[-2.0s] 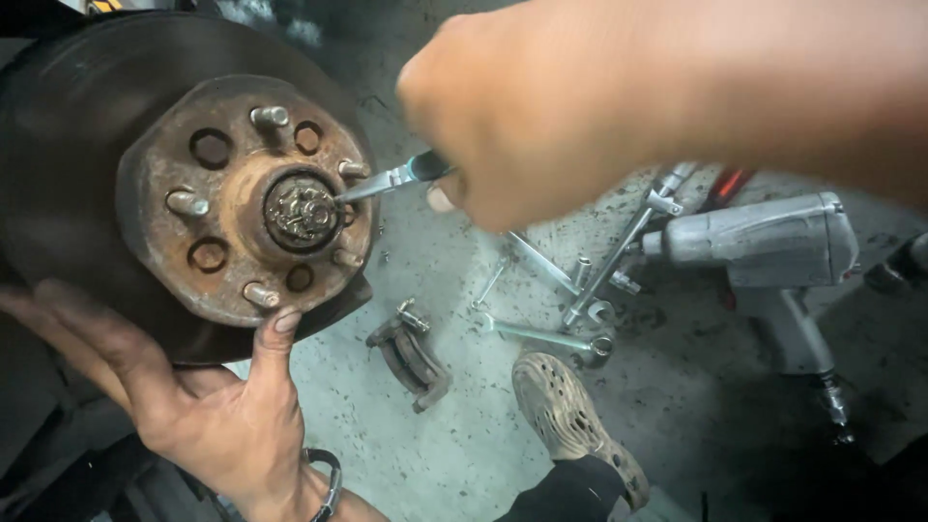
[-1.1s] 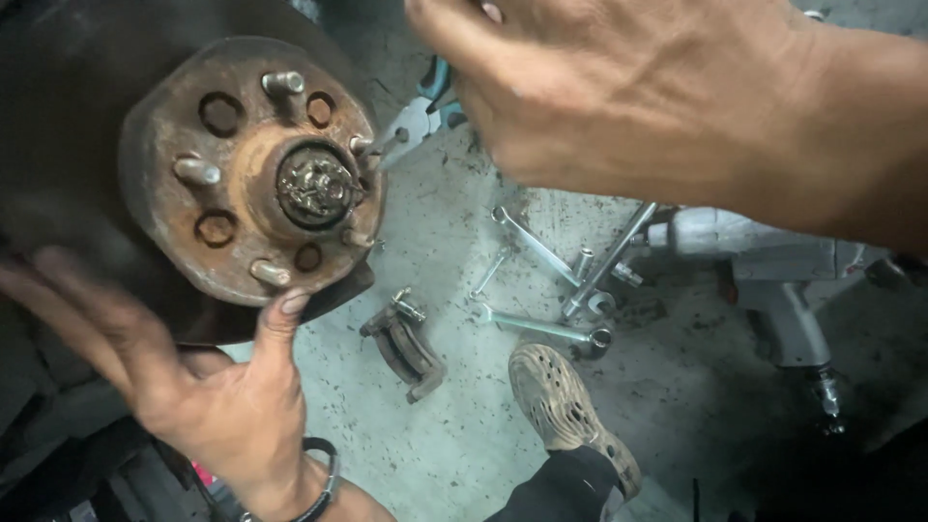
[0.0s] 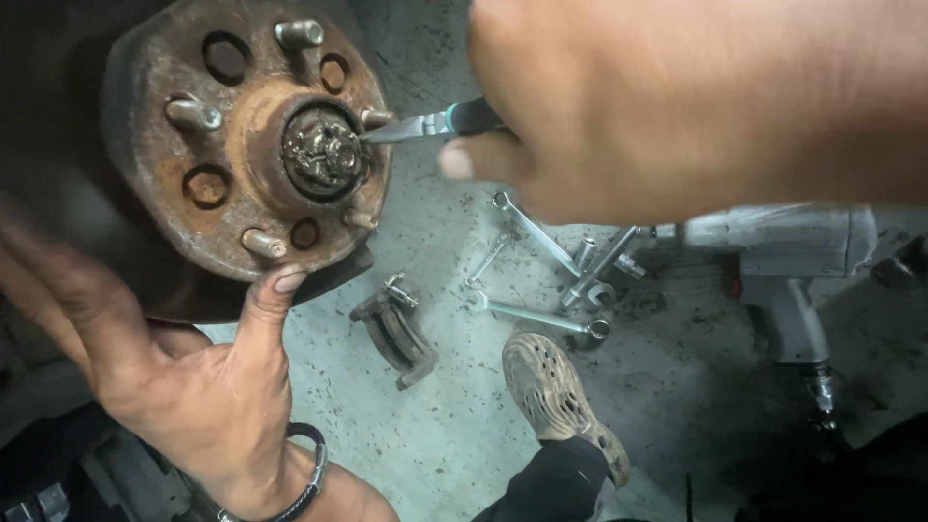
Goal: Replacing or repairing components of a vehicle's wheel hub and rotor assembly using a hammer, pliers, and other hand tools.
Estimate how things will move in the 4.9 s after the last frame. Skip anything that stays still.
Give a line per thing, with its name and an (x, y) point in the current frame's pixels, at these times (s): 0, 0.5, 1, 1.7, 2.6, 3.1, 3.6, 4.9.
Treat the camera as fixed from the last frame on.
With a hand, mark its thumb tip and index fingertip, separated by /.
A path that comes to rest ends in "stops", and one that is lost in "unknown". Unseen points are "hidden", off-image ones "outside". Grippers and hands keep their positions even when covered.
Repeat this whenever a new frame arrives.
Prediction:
needle-nose pliers with teal handles: (442, 123) (467, 109) (417, 117) (504, 121) (448, 83) (424, 102) (428, 103) (427, 111)
rusty wheel hub and brake rotor assembly: (254, 139) (252, 130) (222, 130) (229, 123) (218, 111) (217, 116) (223, 117) (212, 105)
left hand: (295, 279)/(51, 244) (293, 274)/(35, 233) (277, 271)/outside (302, 294)/(20, 221) (283, 286)/(38, 226) (285, 280)/(28, 219) (288, 277)/(42, 213) (276, 280)/(29, 214)
right hand: (513, 186)/(613, 139) (518, 158)/(615, 116) (518, 219)/(593, 147) (534, 192)/(572, 194) (595, 46)/(615, 33) (560, 46)/(572, 36) (499, 129)/(552, 62) (480, 151)/(527, 92)

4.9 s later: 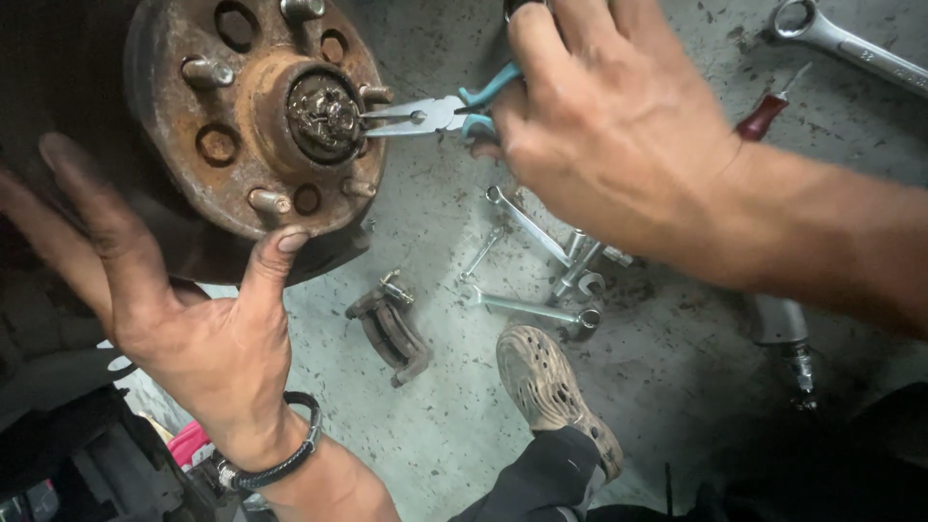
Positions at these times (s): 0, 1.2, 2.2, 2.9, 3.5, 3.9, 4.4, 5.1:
needle-nose pliers with teal handles: (452, 115) (410, 178) (401, 160) (479, 53) (474, 51) (474, 37) (345, 18) (358, 3)
rusty wheel hub and brake rotor assembly: (261, 104) (245, 104) hidden hidden hidden hidden (122, 99) (93, 109)
left hand: (307, 267)/(100, 195) (290, 254)/(89, 180) unknown
right hand: (499, 151)/(543, 99) (412, 212)/(401, 261) (427, 153)/(416, 233) (494, 120)/(530, 109) (484, 92)/(519, 57) (491, 87)/(526, 48) (386, 61)/(371, 5) (443, 39)/(446, 10)

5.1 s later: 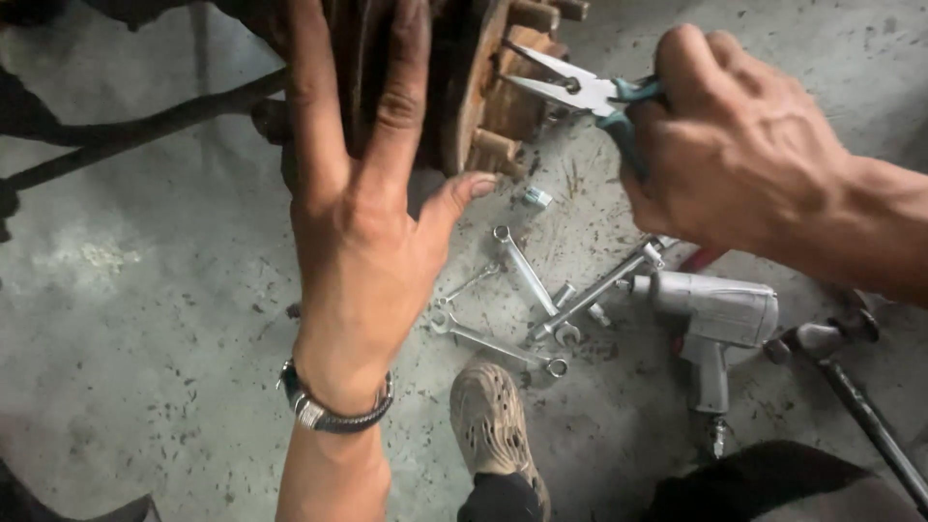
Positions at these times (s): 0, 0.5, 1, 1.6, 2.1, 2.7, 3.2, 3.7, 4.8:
needle-nose pliers with teal handles: (597, 96) (623, 114) (616, 111) (570, 133) (568, 123) (485, 69) (490, 21) (575, 71) (564, 131)
rusty wheel hub and brake rotor assembly: (467, 73) (469, 91) (429, 129) (420, 113) (387, 78) (298, 58) (339, 92) (353, 59) (387, 53)
left hand: (470, 199)/(409, 72) (489, 218)/(412, 109) (457, 198)/(341, 109) (472, 206)/(332, 95) (461, 207)/(241, 40) (322, 119)/(176, 8) (339, 158)/(224, 34) (352, 159)/(243, 5) (362, 129)/outside
right hand: (653, 152)/(660, 135) (663, 191)/(684, 170) (696, 178)/(695, 149) (603, 181)/(609, 150) (590, 165)/(585, 90) (568, 133)/(551, 46) (597, 61)/(581, 21) (587, 98)/(595, 41) (609, 181)/(575, 165)

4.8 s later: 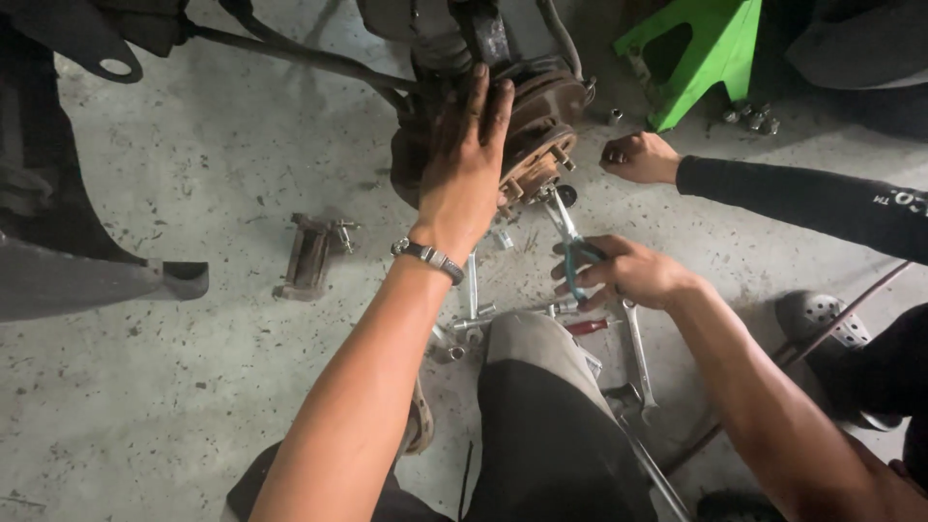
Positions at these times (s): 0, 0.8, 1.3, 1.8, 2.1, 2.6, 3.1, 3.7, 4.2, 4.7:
needle-nose pliers with teal handles: (570, 239) (564, 227) (569, 219) (559, 242) (554, 229) (564, 223) (552, 233) (524, 242) stops
rusty wheel hub and brake rotor assembly: (528, 149) (515, 152) (516, 149) (513, 149) (509, 157) (517, 159) (510, 161) (504, 158) stops
left hand: (478, 165)/(505, 78) (464, 177)/(493, 71) (469, 174)/(491, 72) (473, 183)/(490, 78) (473, 184)/(487, 77) (465, 166)/(497, 79) (475, 180)/(491, 76) (471, 173)/(483, 75) (467, 175)/(483, 73) (452, 155)/(484, 72)
right hand: (578, 278)/(561, 258) (583, 262)/(563, 242) (590, 271)/(565, 245) (589, 280)/(529, 261) (601, 248)/(518, 245) (595, 247)/(537, 246) (554, 257)/(546, 242) (539, 255)/(501, 248) (548, 247)/(516, 238) (553, 255)/(527, 250)

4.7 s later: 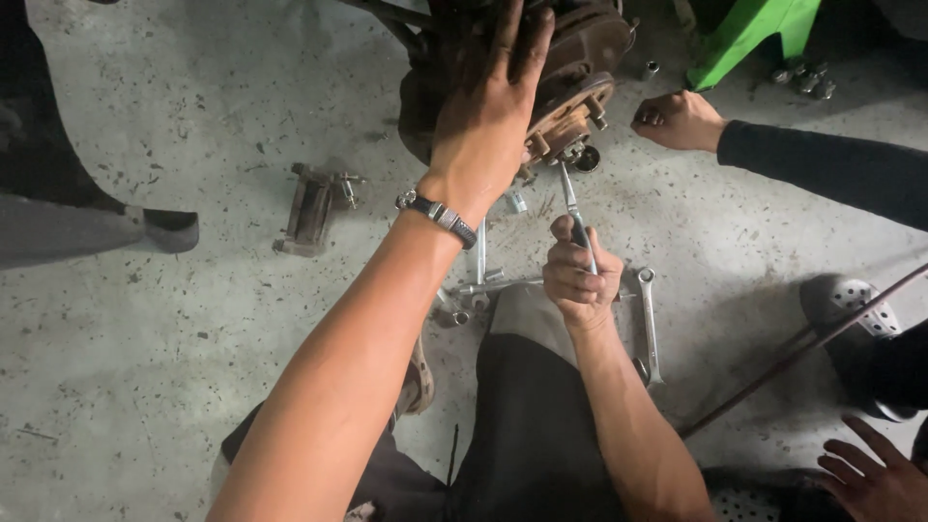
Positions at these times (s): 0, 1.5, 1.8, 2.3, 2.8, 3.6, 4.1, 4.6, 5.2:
needle-nose pliers with teal handles: (573, 210) (588, 209) (593, 208) (585, 223) (623, 167) (607, 215) (613, 220) (632, 204) (609, 210)
rusty wheel hub and brake rotor assembly: (560, 110) (559, 117) (569, 118) (542, 120) stops
left hand: (498, 106)/(549, 7) (518, 145)/(543, 18) (540, 147)/(515, 60) (582, 214)/(596, 220) (608, 192)/(632, 177) (603, 208)/(605, 215) (601, 215)/(610, 218) (609, 220)/(625, 204) (569, 229)/(580, 218)
right hand: (595, 231)/(567, 222) (603, 215)/(580, 224) (610, 218)/(582, 224) (583, 260)/(569, 249) (627, 220)/(640, 177) (616, 238)/(593, 252) (633, 259)/(604, 249) (640, 254)/(629, 235) (642, 245)/(600, 235)

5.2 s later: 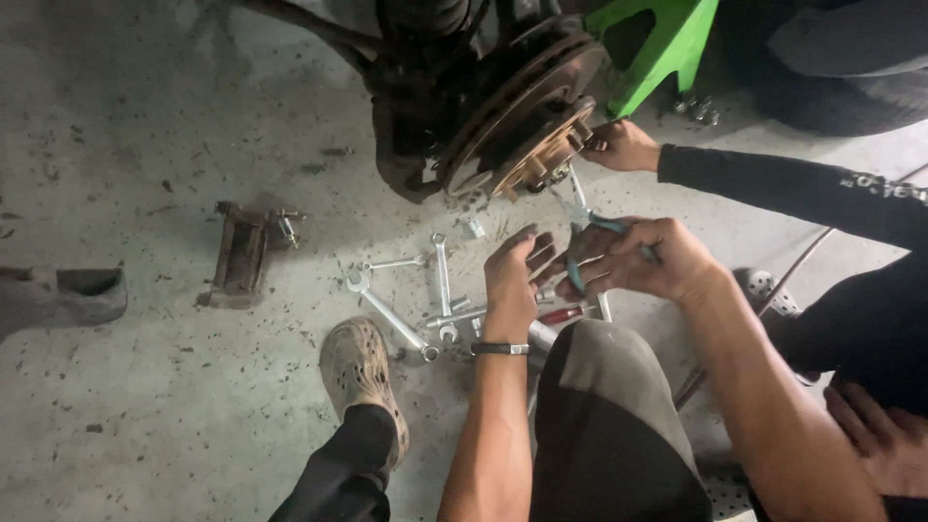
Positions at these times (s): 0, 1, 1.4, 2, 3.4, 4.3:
needle-nose pliers with teal handles: (583, 216) (598, 221) (587, 214) (591, 207) (565, 211) (551, 218)
left hand: (531, 239)/(537, 226) (523, 293)/(530, 297) (523, 286)/(530, 292) (518, 286)/(526, 293) (518, 294)/(528, 312) (416, 144)/(325, 135)
right hand: (620, 246)/(578, 242) (613, 266)/(592, 251) (593, 266)/(584, 256) (586, 259)/(581, 258) (566, 244)/(562, 237) (562, 253)/(553, 241)

